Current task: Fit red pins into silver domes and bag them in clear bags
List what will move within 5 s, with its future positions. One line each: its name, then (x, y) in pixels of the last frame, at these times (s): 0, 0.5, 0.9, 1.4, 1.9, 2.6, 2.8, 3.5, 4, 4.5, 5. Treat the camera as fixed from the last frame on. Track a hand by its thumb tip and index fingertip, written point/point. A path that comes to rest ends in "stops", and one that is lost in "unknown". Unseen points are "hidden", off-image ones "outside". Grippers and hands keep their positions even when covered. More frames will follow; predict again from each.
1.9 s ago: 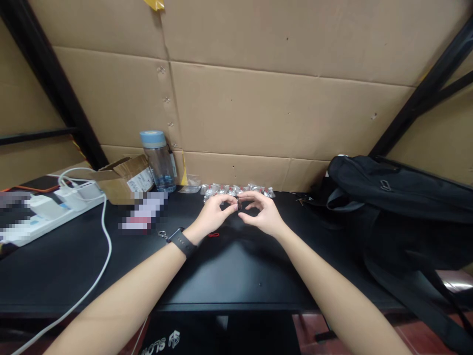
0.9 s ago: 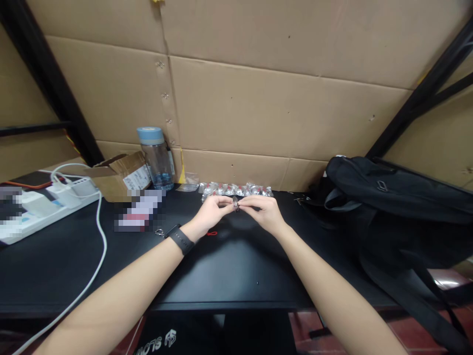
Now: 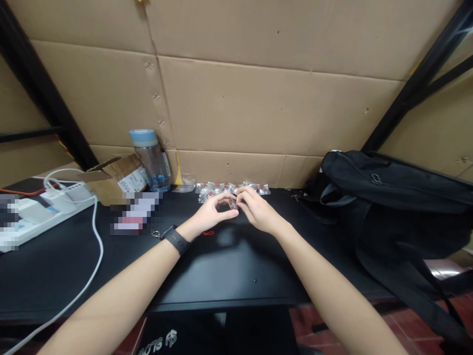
silver dome: (233, 205) (234, 205) (236, 206) (239, 217) (245, 214) (245, 214) (245, 214) (245, 214) hidden hidden hidden
silver dome: hidden hidden hidden hidden (260, 215) (264, 216) (263, 217) (254, 197) (231, 202) (229, 203) (231, 206)
red pin: (235, 203) (236, 204) (238, 204) (241, 212) (247, 211) (247, 211) (247, 211) (247, 211) hidden hidden hidden
red pin: (208, 234) (208, 234) (208, 234) (208, 234) (212, 232) (223, 216) (223, 212) (225, 205) (227, 202) (228, 203) (229, 205)
left hand: (238, 213)/(239, 202) (239, 212)/(238, 204) (238, 211)/(237, 204) (230, 219)/(228, 207) (213, 232)/(209, 232) (225, 217)/(221, 216) (224, 212)/(224, 211) (228, 207)/(225, 208) (230, 202)/(231, 202) (227, 204)/(229, 206) (229, 207)/(230, 211)
right hand: (241, 203)/(238, 206) (241, 203)/(237, 204) (243, 201)/(240, 201) (243, 207)/(242, 209) (262, 222)/(258, 211) (267, 225)/(259, 209) (268, 224)/(258, 210) (256, 207)/(250, 191) (231, 212)/(231, 194) (229, 211)/(232, 198) (234, 207)/(235, 213)

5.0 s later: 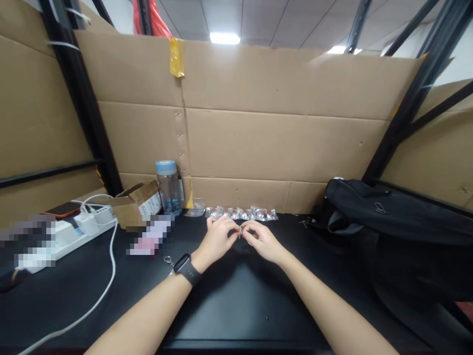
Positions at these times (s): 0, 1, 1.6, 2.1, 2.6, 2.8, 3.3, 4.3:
silver dome: hidden (253, 240) (253, 241) (264, 221) (245, 224) (244, 229) (242, 232) (262, 234)
silver dome: (241, 233) (237, 248) (234, 247) (236, 232) (241, 224) (241, 229) (240, 232) hidden
red pin: hidden (257, 236) (256, 237) (264, 217) (249, 224) (250, 226) (248, 231) (263, 234)
red pin: (239, 232) (239, 244) (233, 242) (232, 227) (238, 224) (238, 226) hidden hidden
small clear bag: (195, 209) (195, 209) (195, 209) (195, 209) (195, 209) (195, 209) (195, 209) (201, 227)
left hand: (238, 233)/(240, 237) (239, 244)/(240, 246) (232, 239)/(232, 242) (232, 228)/(233, 228) (238, 222)/(238, 223) (239, 225)/(239, 225) (239, 232)/(239, 234) (196, 229)/(203, 226)
right hand: (244, 233)/(244, 240) (257, 239)/(252, 233) (258, 237)/(257, 241) (260, 216)/(258, 220) (249, 223)/(248, 227) (246, 226)/(247, 229) (243, 233)/(242, 222) (263, 243)/(255, 230)

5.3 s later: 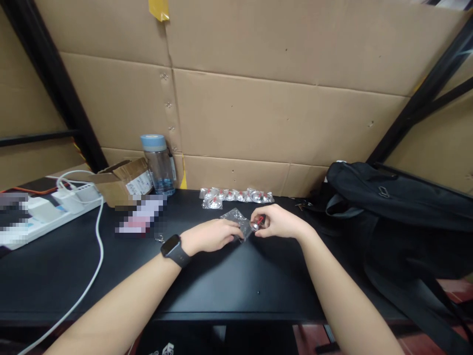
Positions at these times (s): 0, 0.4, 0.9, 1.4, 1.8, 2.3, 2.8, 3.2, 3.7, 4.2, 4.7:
silver dome: (256, 224) (256, 228) (250, 228) (245, 224) hidden hidden hidden hidden hidden hidden hidden
red pin: (259, 221) (259, 226) (252, 225) (247, 221) hidden hidden hidden hidden hidden hidden hidden
small clear bag: (238, 223) (238, 221) (237, 221) (235, 219) (239, 220) (238, 222) (239, 221) (240, 211) (236, 211) stops
left hand: (236, 237)/(244, 237) (237, 243)/(252, 240) (236, 245)/(251, 239) (236, 245)/(251, 239) (233, 247)/(249, 239) (222, 235)/(244, 238) (231, 227)/(232, 218) (231, 216)/(228, 217) (225, 213)/(227, 207) (225, 217)/(233, 214) (230, 217)/(230, 215)
right hand: (259, 233)/(255, 225) (257, 236)/(253, 232) (256, 235)/(248, 227) (250, 229)/(244, 218) (241, 225)/(245, 211) (242, 217)/(243, 209) (249, 225)/(247, 216) (249, 217)/(250, 219) (246, 210)/(245, 215) (246, 216)/(238, 209) (242, 213)/(238, 213)

